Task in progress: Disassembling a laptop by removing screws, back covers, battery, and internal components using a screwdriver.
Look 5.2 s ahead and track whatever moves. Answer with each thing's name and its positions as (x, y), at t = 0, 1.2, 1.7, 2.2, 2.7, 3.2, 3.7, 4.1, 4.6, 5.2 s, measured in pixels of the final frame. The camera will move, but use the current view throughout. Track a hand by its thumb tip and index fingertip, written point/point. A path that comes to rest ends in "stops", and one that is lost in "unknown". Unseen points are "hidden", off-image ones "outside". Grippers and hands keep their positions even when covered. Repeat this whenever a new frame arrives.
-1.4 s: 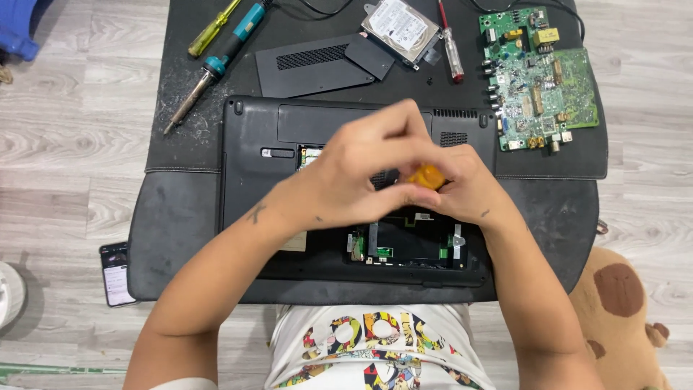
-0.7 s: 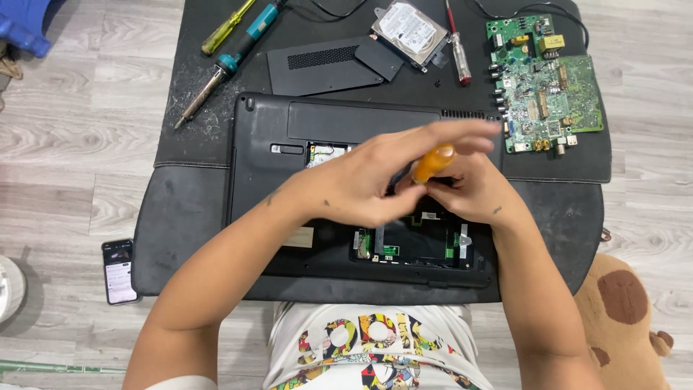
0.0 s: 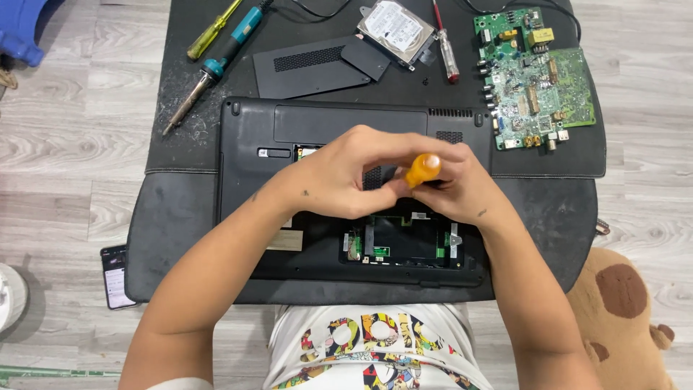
orange-handled screwdriver: (418, 175) (423, 174) (415, 162) (425, 178) (411, 162) (421, 171) (429, 157) (432, 170) (428, 155) (423, 178)
left hand: (393, 188)/(455, 155) (393, 200)/(441, 151) (375, 216)/(397, 154) (380, 219)/(393, 155) (381, 217)/(389, 155) (385, 217)/(391, 150) (388, 216)/(396, 152) (387, 217)/(413, 142) (395, 219)/(405, 153) (394, 216)/(407, 151)
right hand: (409, 192)/(404, 176) (404, 194)/(413, 183) (403, 188)/(392, 187) (396, 200)/(399, 185) (400, 187)/(396, 185) (402, 188)/(404, 189) (410, 182)/(410, 175) (410, 190)/(416, 177) (409, 181)/(404, 163) (404, 191)/(400, 175)

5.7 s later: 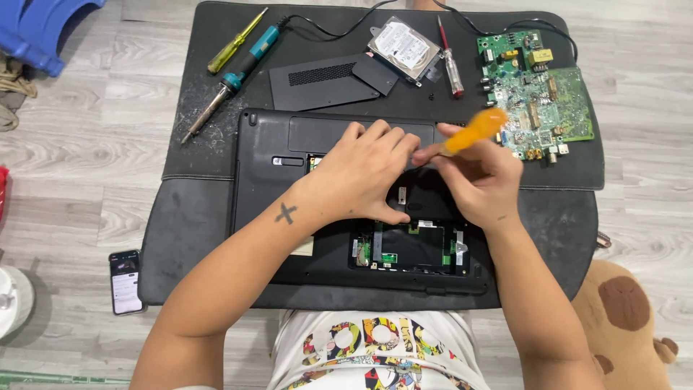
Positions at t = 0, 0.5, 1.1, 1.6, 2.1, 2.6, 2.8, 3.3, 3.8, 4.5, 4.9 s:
orange-handled screwdriver: (455, 143) (438, 148) (428, 156) (432, 149) (401, 229) (409, 214) (434, 204) (427, 154) (422, 161) (436, 146) (432, 160)
smartphone with lit screen: (128, 282) (128, 282) (128, 282) (128, 282) (128, 282) (128, 282) (128, 282) (128, 282) (128, 282) (128, 282) (100, 297)
left hand: (403, 220)/(405, 151) (390, 224)/(391, 164) (394, 224)/(395, 165) (395, 223)/(394, 166) (388, 213)/(388, 171) (387, 226)/(399, 153) (387, 225)/(393, 158) (386, 223)/(395, 159) (386, 226)/(393, 162) (140, 283)/(72, 264) (132, 302)/(80, 302)
right hand: (433, 158)/(439, 125) (420, 160)/(424, 140) (406, 170)/(417, 159) (419, 160)/(414, 164) (396, 188)/(398, 175) (422, 170)/(411, 182) (434, 161)/(420, 178) (410, 167)/(414, 163) (401, 170)/(416, 169) (415, 171)/(415, 164) (413, 177)/(416, 165)

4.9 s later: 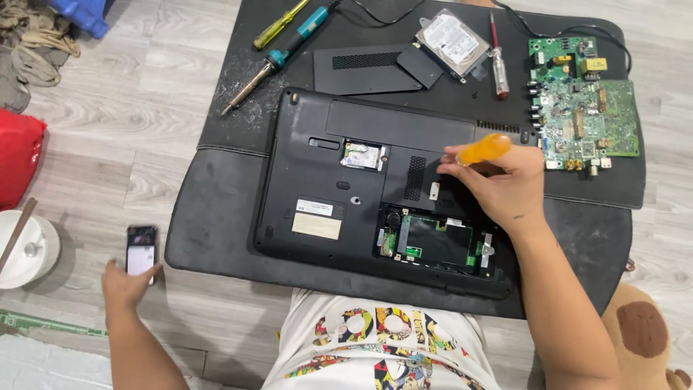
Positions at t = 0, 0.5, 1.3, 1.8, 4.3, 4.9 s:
orange-handled screwdriver: (472, 155) (476, 137) (482, 130) (480, 129) (407, 21) (564, 208)
black vented cover with small white sticker: (422, 180) (422, 180) (422, 180) (422, 180) (380, 63) (383, 63)
smartphone with lit screen: (141, 255) (145, 341) (147, 351) (152, 342) (156, 343) (153, 331)
left hand: (159, 269)/(113, 263) (157, 327)/(111, 349) (143, 311)/(88, 343) (150, 310)/(130, 339) (167, 337)/(111, 346) (117, 224)/(111, 212)
right hand: (449, 170)/(454, 159) (458, 170)/(444, 143) (456, 161)/(453, 143) (454, 158)/(451, 148) (398, 87)/(415, 23) (546, 215)/(552, 199)

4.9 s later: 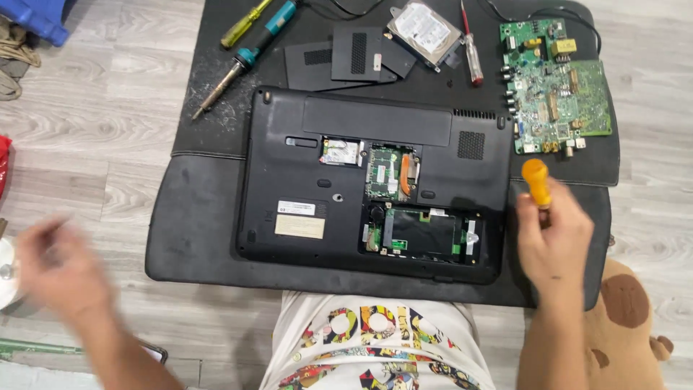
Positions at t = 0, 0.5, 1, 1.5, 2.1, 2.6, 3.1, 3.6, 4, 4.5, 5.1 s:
orange-handled screwdriver: (539, 193) (516, 195) (524, 190) (581, 206) (556, 216) (535, 206) (538, 176) (548, 201) (575, 216) (588, 221) (573, 251)
black laptop: (376, 184) (379, 181) (378, 177) (378, 177) (378, 177) (372, 178) (375, 178) (375, 178) (394, 190) (410, 198) (348, 184)
left hand: (81, 237)/(72, 224) (277, 186)/(255, 149) (297, 192)/(288, 149) (300, 189)/(297, 151) (243, 199)/(238, 155) (212, 196)/(225, 155) (271, 169)/(249, 136) (259, 185)/(235, 139) (267, 215)/(219, 156) (268, 230)/(207, 167) (216, 175)/(195, 142)
right hand: (523, 201)/(528, 185) (500, 189)/(506, 225) (509, 192)/(510, 182) (572, 211)/(568, 195) (583, 221)/(576, 199) (501, 209)/(514, 188) (500, 184)/(519, 191) (503, 197)/(531, 217) (538, 199)/(555, 223) (565, 199)/(565, 209) (495, 224)/(547, 251)

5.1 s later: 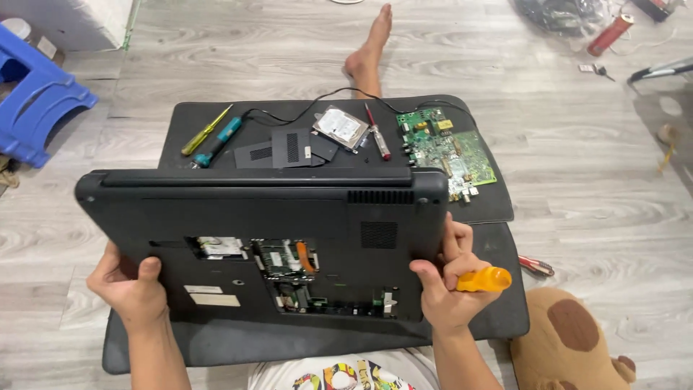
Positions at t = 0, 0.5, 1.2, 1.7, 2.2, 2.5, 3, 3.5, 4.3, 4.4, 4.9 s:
orange-handled screwdriver: (471, 282) (480, 265) (477, 220) (470, 216) (442, 222) (429, 231) (417, 237) (443, 243) (425, 230) (418, 230) (414, 228)
black laptop: (271, 249) (284, 246) (297, 236) (288, 233) (291, 246) (294, 257) stops
left hand: (154, 257)/(141, 230) (162, 248)/(134, 212) (175, 248)/(157, 211) (161, 255)/(138, 215) (179, 265)/(159, 225) (200, 262)/(171, 225) (207, 256)/(175, 220) (192, 263)/(176, 228) (215, 256)/(204, 230) (208, 254)/(186, 222) (228, 228)/(168, 208)
right hand: (406, 267)/(451, 285) (429, 244)/(457, 278) (441, 226)/(464, 245) (436, 225)/(461, 243) (420, 226)/(441, 243) (411, 228)/(430, 255) (407, 231)/(423, 263) (437, 246)/(440, 256) (439, 244)/(442, 221) (429, 246)/(432, 223) (396, 254)/(407, 223)

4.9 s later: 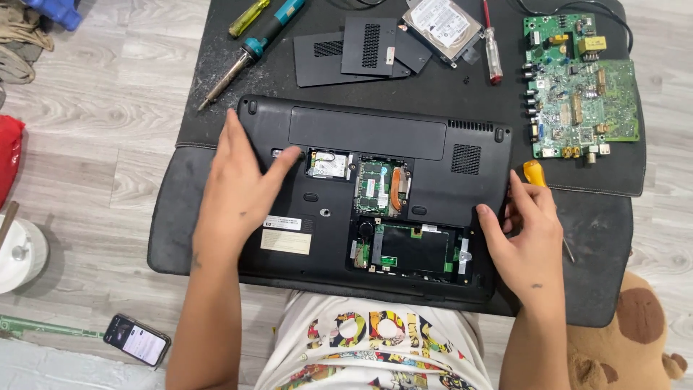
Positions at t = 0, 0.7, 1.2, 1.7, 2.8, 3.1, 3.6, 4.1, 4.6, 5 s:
orange-handled screwdriver: (545, 197) (545, 197) (545, 197) (545, 197) (573, 183) (512, 172) (369, 188) (349, 213) (326, 222) (345, 216)
left hand: (295, 152)/(228, 115) (278, 141)/(236, 106) (262, 138)/(239, 109) (294, 155)/(255, 85) (298, 155)/(285, 94) stops
right hand: (485, 211)/(508, 178) (481, 204)/(514, 169) (465, 196)/(508, 157) (499, 204)/(522, 164) (575, 187)/(590, 164) (521, 184)/(522, 154) (395, 199)/(413, 187) (370, 230)/(363, 207) (355, 224)/(353, 233) (368, 230)/(361, 211)

